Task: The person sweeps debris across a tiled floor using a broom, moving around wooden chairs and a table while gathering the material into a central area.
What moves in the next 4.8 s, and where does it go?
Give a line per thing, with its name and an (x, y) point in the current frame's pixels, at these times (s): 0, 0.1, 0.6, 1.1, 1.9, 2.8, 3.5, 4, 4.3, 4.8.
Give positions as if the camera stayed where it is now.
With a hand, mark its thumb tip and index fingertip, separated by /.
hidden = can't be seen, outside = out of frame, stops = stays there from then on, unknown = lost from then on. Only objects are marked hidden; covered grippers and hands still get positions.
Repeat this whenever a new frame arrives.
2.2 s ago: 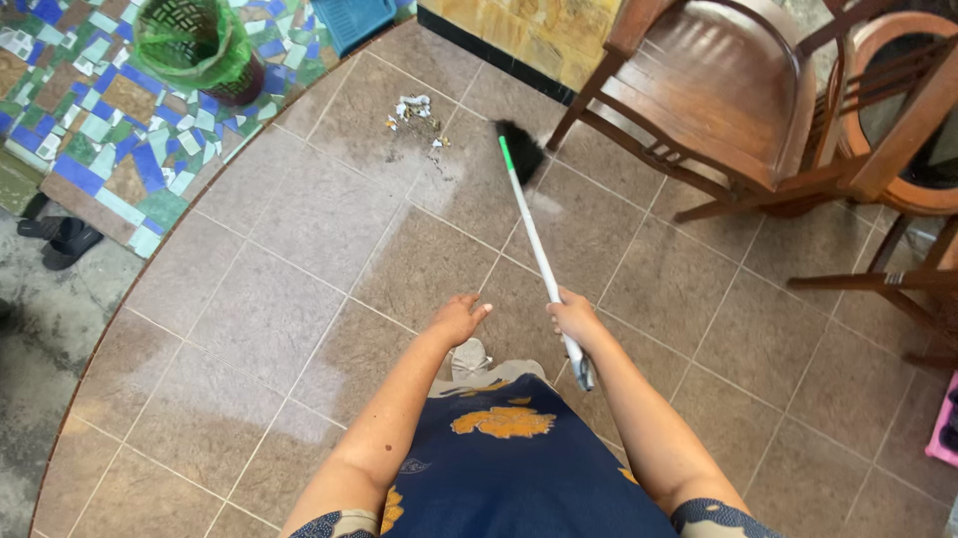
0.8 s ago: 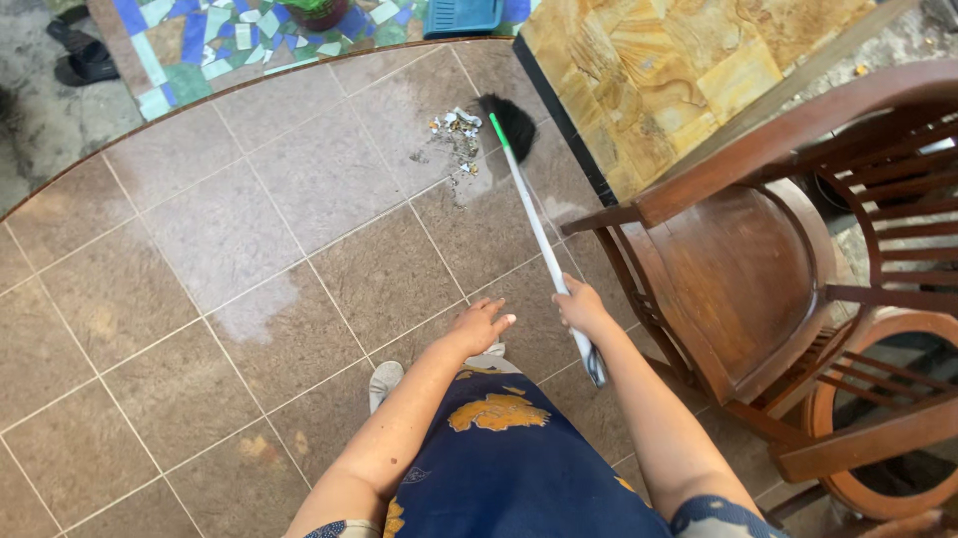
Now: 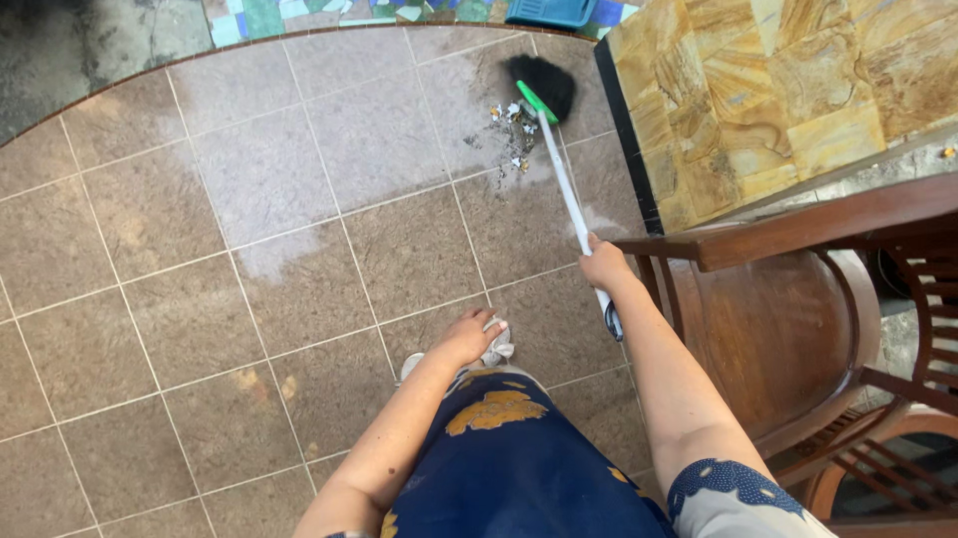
broom with white handle and black bristles: (569, 197) (556, 211) (549, 240) (460, 236) (425, 276) (428, 372) (490, 393) (468, 494) (542, 438) (528, 505)
left hand: (502, 324)/(492, 308) (502, 325)/(493, 309) (489, 335)/(479, 317) (436, 368)/(427, 352) (416, 363)/(410, 342) (412, 403)/(404, 380) (437, 471)/(426, 447) (467, 502)/(454, 473) (470, 501)/(457, 471) (476, 497)/(464, 467)
right hand: (584, 257)/(592, 235) (579, 274)/(582, 248) (578, 317)/(584, 276) (502, 296)/(495, 270) (488, 375)/(476, 337) (472, 467)/(478, 419) (528, 460)/(523, 434) outside/(517, 516) (592, 505)/(587, 466) outside/(587, 533)

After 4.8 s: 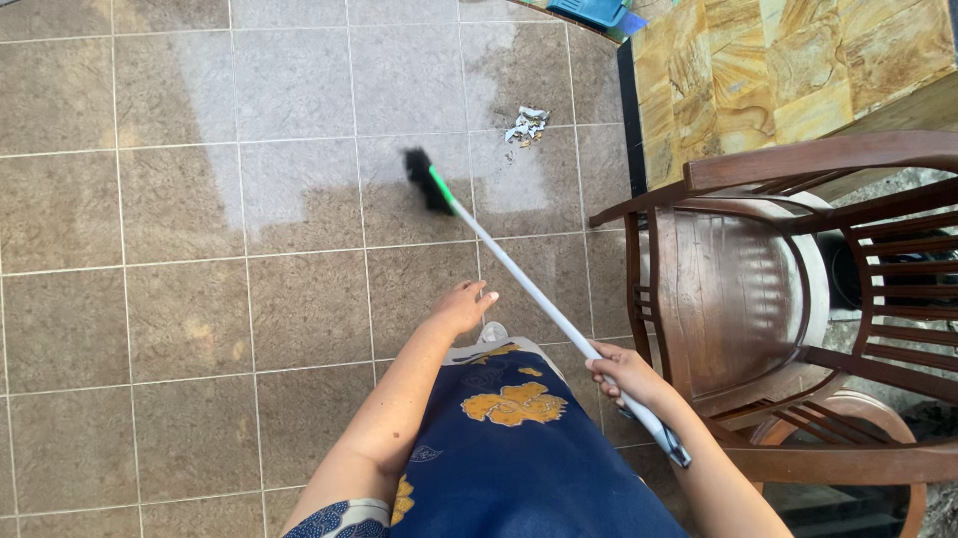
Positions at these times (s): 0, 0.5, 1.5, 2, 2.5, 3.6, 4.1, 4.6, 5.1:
broom with white handle and black bristles: (542, 302) (581, 259) (478, 258) (439, 235) (488, 198) (476, 62) (551, 79) (601, 59) (573, 135)
left hand: (494, 294)/(481, 279) (481, 296)/(468, 282) (390, 297)/(379, 288) (388, 272)/(379, 263) (411, 215)/(401, 208) (400, 117)/(391, 113) (405, 89)/(399, 88) (433, 102)/(427, 100) (463, 107)/(455, 103)
right hand: (591, 365)/(586, 338) (608, 319)/(610, 292) (511, 309)/(509, 298) (481, 297)/(483, 280) (527, 253)/(524, 235) (493, 115)/(501, 102) (553, 128)/(567, 118) (594, 133)/(608, 115) (579, 214)/(594, 186)

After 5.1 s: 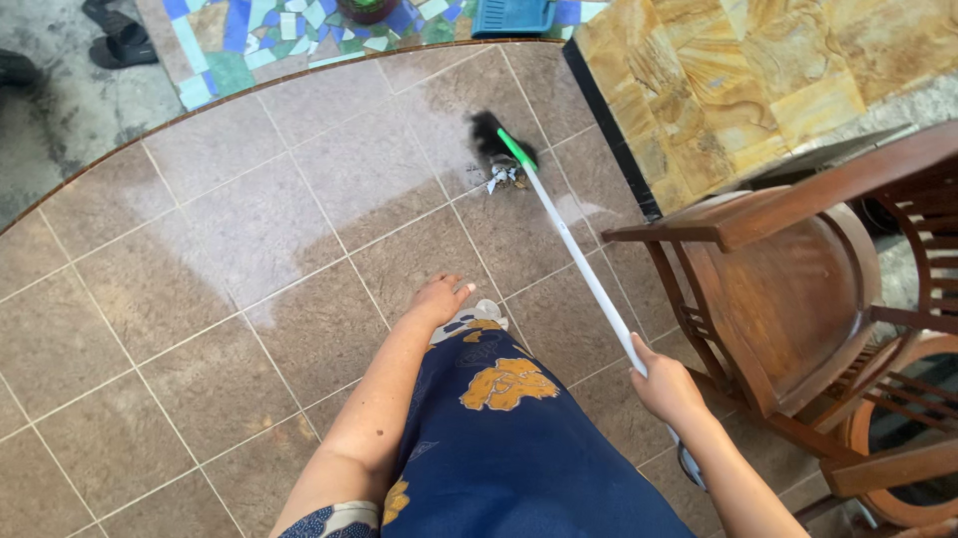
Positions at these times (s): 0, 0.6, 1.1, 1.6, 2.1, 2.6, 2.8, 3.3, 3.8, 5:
broom with white handle and black bristles: (593, 282) (604, 244) (637, 286) (564, 294) (566, 319) (558, 293) (519, 306) (552, 302) (539, 345) (561, 320)
left hand: (471, 287)/(458, 274) (483, 291)/(469, 278) (500, 299)/(489, 282) (467, 320)/(458, 303) (457, 324)/(448, 307) (443, 326)/(433, 310) (455, 333)/(445, 316) (502, 346)/(490, 324) (515, 345)/(501, 327) (498, 332)/(484, 315)
right hand: (635, 372)/(636, 330) (620, 318)/(629, 288) (635, 372)/(650, 342) (569, 375)/(583, 351) (554, 384)/(572, 365) (561, 392)/(578, 363) (538, 396)/(543, 361) (587, 372)/(590, 344) (588, 420)/(584, 384) (599, 395)/(601, 360)

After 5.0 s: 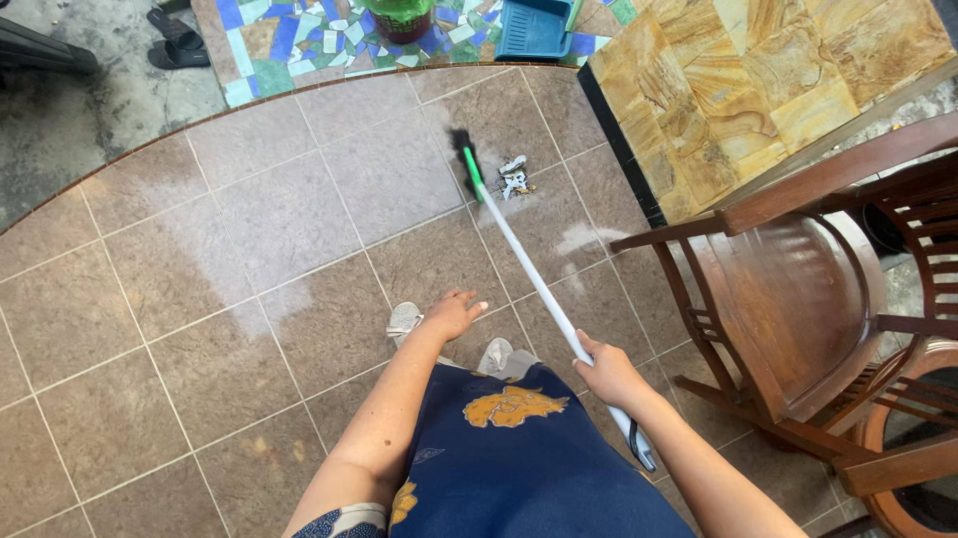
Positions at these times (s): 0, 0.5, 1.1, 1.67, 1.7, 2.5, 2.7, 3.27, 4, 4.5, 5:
broom with white handle and black bristles: (543, 291) (388, 271) (432, 168) (511, 172) (512, 172) (539, 181) (545, 216) (574, 183) (596, 236) (530, 262) (570, 285)
left hand: (483, 305)/(471, 291) (408, 279)/(397, 269) (362, 255)/(354, 248) (397, 186)/(390, 181) (400, 184)/(393, 179) (428, 139)/(425, 131) (445, 149)/(441, 141) (444, 168)/(441, 161) (454, 186)/(453, 177) (457, 192)/(455, 183) (466, 203)/(466, 192)
right hand: (579, 364)/(582, 331) (446, 324)/(435, 303) (462, 221)/(467, 202) (521, 212)/(526, 205) (523, 213)/(528, 207) (541, 218)/(539, 217) (544, 257)/(550, 254) (551, 246)/(567, 225) (555, 296)/(581, 278) (504, 324)/(525, 307) (523, 333)/(548, 325)

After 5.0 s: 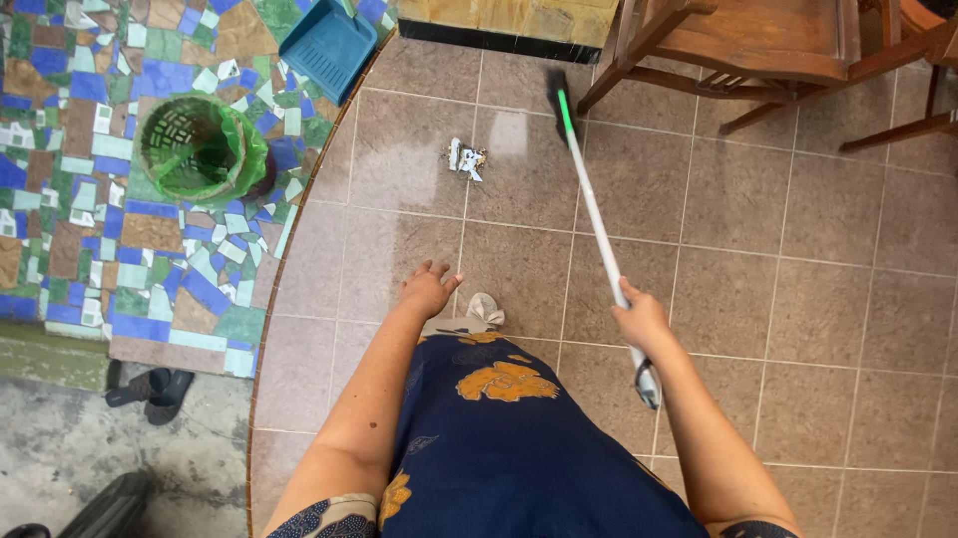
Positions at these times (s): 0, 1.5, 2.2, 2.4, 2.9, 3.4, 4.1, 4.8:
broom with white handle and black bristles: (600, 233) (542, 308) (578, 524) (527, 471) (559, 421) (483, 407) (477, 395) (589, 517)
left hand: (461, 278)/(448, 265) (499, 357)/(494, 335) (495, 474)/(489, 446) (496, 488)/(492, 455) (551, 503)/(553, 464) (488, 474)/(488, 446) (478, 467)/(481, 446) outside/(513, 536)
right hand: (615, 310)/(622, 280) (542, 397)/(553, 372) outside outside/(523, 528) (537, 516)/(550, 479) (468, 476)/(467, 458) (460, 471)/(465, 453) outside

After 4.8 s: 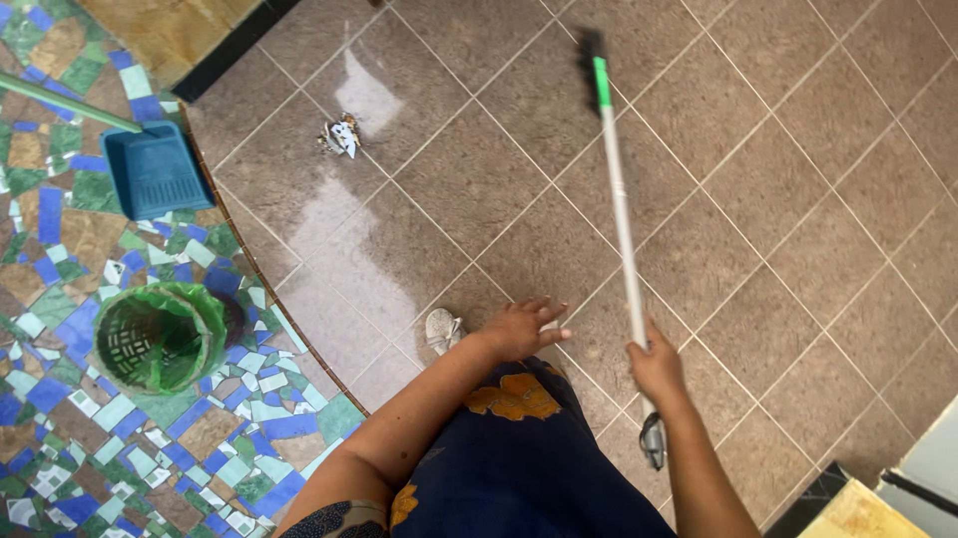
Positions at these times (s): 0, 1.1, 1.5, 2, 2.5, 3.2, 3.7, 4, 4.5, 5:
broom with white handle and black bristles: (624, 239) (638, 227) (738, 307) (562, 217) (670, 96) (541, 45) outside outside (488, 0) outside
left hand: (570, 337)/(567, 304) (600, 297)/(611, 268) (587, 325)/(591, 297) (568, 276)/(580, 248) (552, 195)/(568, 158) (556, 128)/(562, 89) (531, 112)/(521, 74) (523, 110)/(510, 76) (513, 121)/(498, 91) (492, 141)/(473, 112)
right hand: (625, 345)/(639, 312) (661, 329)/(667, 296) (721, 344)/(716, 341) (589, 288)/(584, 262) (666, 177)/(673, 148) (598, 113)/(589, 85) outside (566, 33)/outside (567, 45)/(547, 19) (491, 13)/outside

